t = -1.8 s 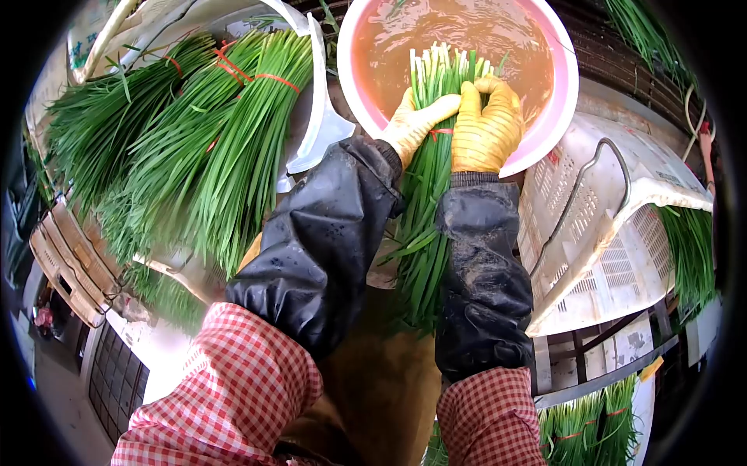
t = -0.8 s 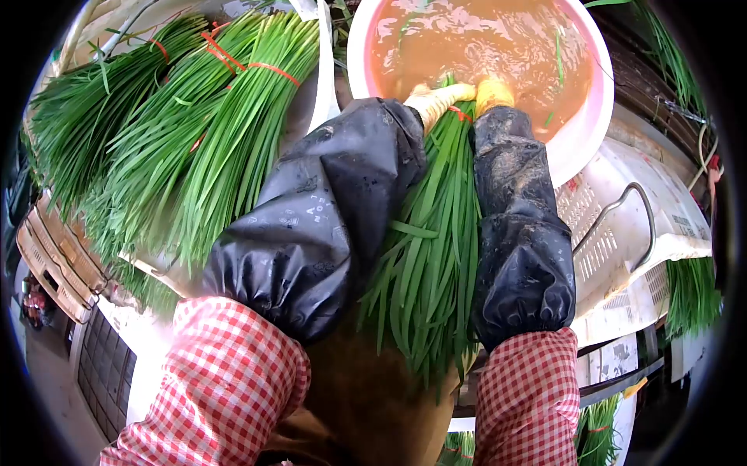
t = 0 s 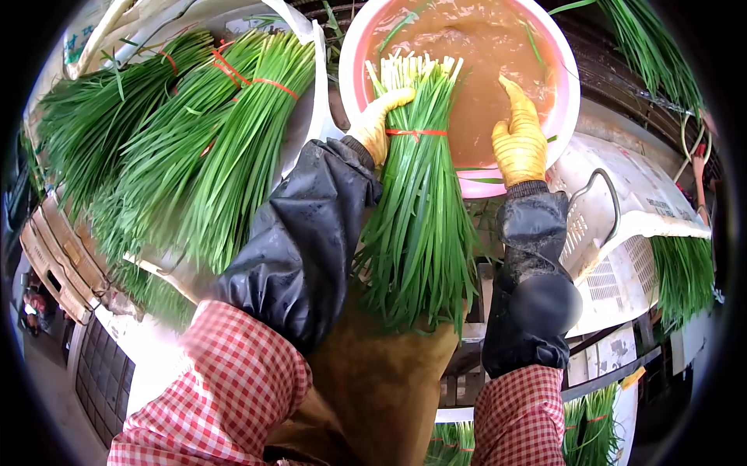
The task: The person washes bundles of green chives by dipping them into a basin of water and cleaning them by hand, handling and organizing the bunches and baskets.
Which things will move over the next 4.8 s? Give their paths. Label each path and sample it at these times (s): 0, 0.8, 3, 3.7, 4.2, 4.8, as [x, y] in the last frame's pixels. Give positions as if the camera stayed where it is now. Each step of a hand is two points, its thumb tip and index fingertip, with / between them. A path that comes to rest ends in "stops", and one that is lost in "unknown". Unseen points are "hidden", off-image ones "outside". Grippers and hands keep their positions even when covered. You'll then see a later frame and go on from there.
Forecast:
chive bundle tied with red band: [417, 186] [431, 185] [436, 195] [424, 205] [398, 210] [469, 182]
left hand: [409, 94]/[422, 92] [420, 94]/[404, 79] [410, 89]/[417, 88] [427, 132]/[438, 138] [404, 193]/[420, 200] [473, 315]/[442, 258]
right hand: [500, 122]/[502, 85] [475, 66]/[503, 49] [491, 66]/[480, 78] [428, 202]/[454, 165] [370, 259]/[439, 226] [489, 234]/[520, 164]

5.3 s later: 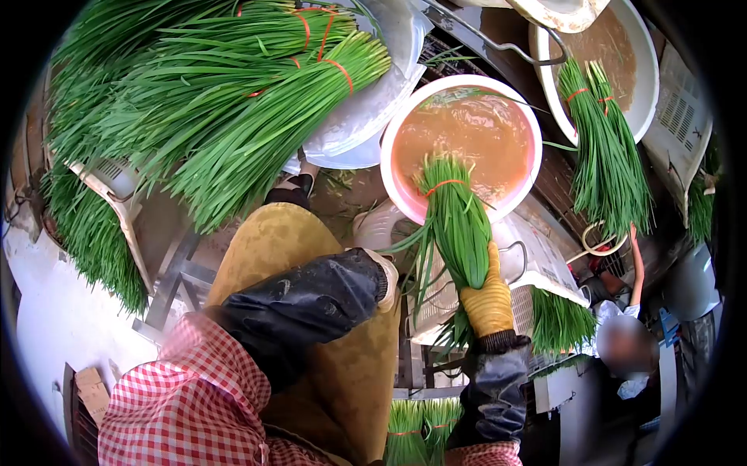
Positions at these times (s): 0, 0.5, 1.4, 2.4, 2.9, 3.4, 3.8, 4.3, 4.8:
chive bundle tied with red band: [458, 233] [452, 257] [433, 285] [423, 278] [437, 261] [442, 238] [431, 229] [399, 266] [400, 280]
left hand: [382, 304]/[372, 290] [399, 179]/[367, 169] [447, 285]/[442, 249] [433, 274]/[435, 257] [443, 243]/[449, 250] [425, 236]/[437, 252] [377, 211]/[373, 214] [383, 237]/[381, 243] [433, 257]/[440, 256]
right hand: [464, 278]/[495, 233] [453, 324]/[465, 294] [495, 236]/[499, 209] [531, 185]/[551, 171] [410, 323]/[457, 285] [449, 252]/[479, 214] [437, 243]/[458, 212] [392, 324]/[387, 306] [405, 329]/[396, 308]

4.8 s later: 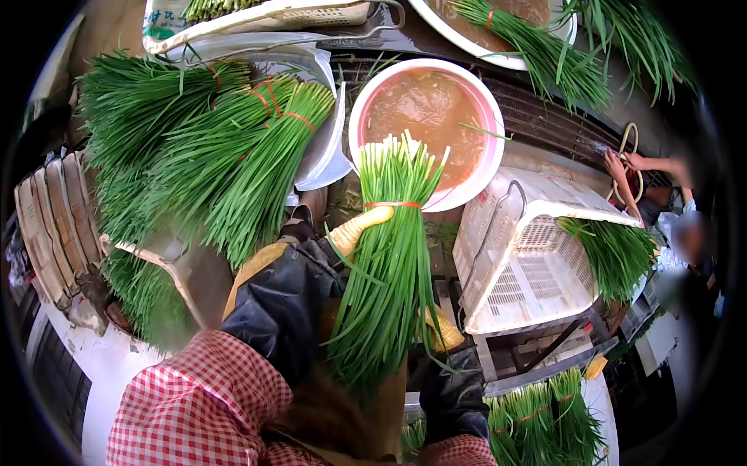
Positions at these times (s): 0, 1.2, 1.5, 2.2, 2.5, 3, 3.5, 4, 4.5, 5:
chive bundle tied with red band: [391, 250] [246, 398] [263, 381] [211, 401] [266, 426] [310, 452] [174, 396] hidden hidden [428, 290]
left hand: [388, 209]/[409, 212] outside outside unknown
right hand: [425, 303]/[414, 289] outside [544, 424]/[547, 417] [545, 440]/[538, 397] outside outside [487, 414]/[491, 407] unknown

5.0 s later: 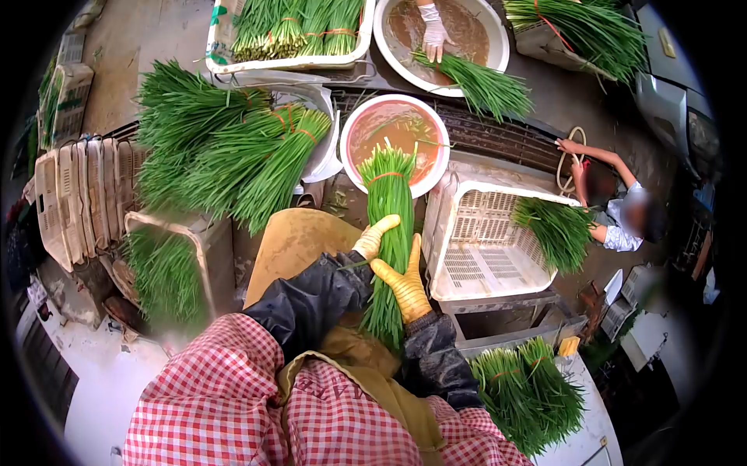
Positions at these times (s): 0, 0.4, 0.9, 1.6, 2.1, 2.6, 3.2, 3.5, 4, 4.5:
chive bundle tied with red band: [389, 227] [395, 191] [390, 183] [385, 222] [544, 275] [540, 258] [535, 249] [537, 254] [537, 254] hidden
left hand: [397, 218]/[402, 220] [374, 196]/[381, 208] [330, 219]/[338, 224] [320, 204]/[325, 205] [459, 193]/[450, 169] [456, 191]/[465, 171] [460, 194]/[465, 172] [464, 196]/[466, 173] [446, 211]/[453, 179] [308, 196]/[298, 185]
right hand: [377, 264]/[413, 236] [400, 220]/[416, 183] [394, 223]/[413, 186] [392, 258]/[400, 225] [534, 333]/[549, 298] [537, 282]/[547, 265] [551, 278]/[559, 272] [552, 290]/[568, 280] [523, 270]/[523, 271] [446, 246]/[444, 236]

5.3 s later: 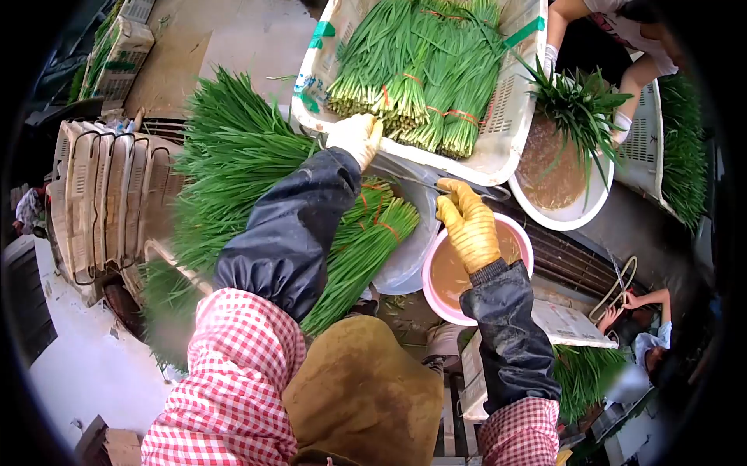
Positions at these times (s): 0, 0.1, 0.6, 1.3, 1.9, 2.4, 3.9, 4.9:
chive bundle tied with red band: [470, 87] [470, 87] [433, 63] [444, 136] [442, 375] [440, 405] [471, 319] [444, 321]
left hand: [381, 126]/[375, 122] [384, 112]/[374, 120] [378, 102]/[371, 113] [374, 96]/[377, 114] [442, 404]/[449, 376] [434, 401]/[468, 407] [446, 296]/[427, 284] [453, 312]/[458, 318]
right hand: [441, 203]/[442, 188] [431, 148]/[433, 139] [376, 101]/[421, 85] [482, 190]/[461, 176] outside/[469, 435] [447, 437]/[440, 409] [479, 349]/[493, 316] [433, 374]/[440, 347]

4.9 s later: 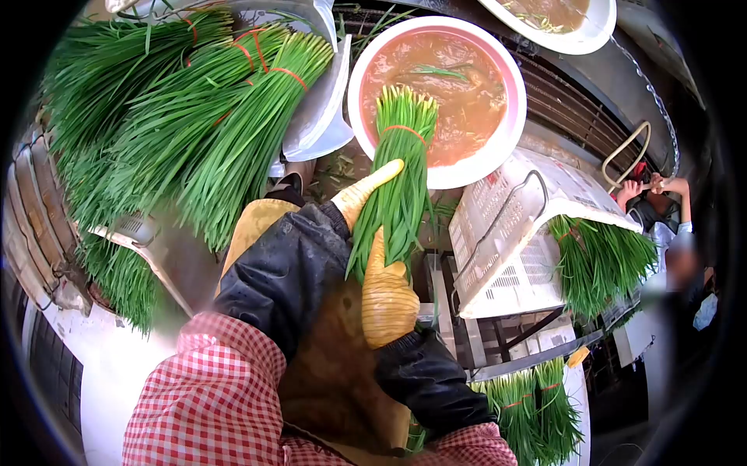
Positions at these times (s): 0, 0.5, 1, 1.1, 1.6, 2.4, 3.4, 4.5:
chive bundle tied with red band: [394, 186] [384, 205] [384, 197] [382, 200] [384, 194] [388, 197] [381, 187] [395, 194]
left hand: [400, 168]/[415, 177] [391, 205]/[376, 184] [388, 198]/[388, 191] [387, 198]/[386, 192] [383, 193]/[385, 193] [388, 208]/[358, 184] [385, 197]/[359, 169] [407, 170]/[371, 130]
right hand: [389, 277]/[389, 232] [466, 160]/[477, 153] [449, 107]/[440, 111] [431, 108]/[427, 108] [455, 86]/[453, 91] [409, 108]/[423, 108] [455, 112]/[434, 107] [405, 193]/[404, 184]

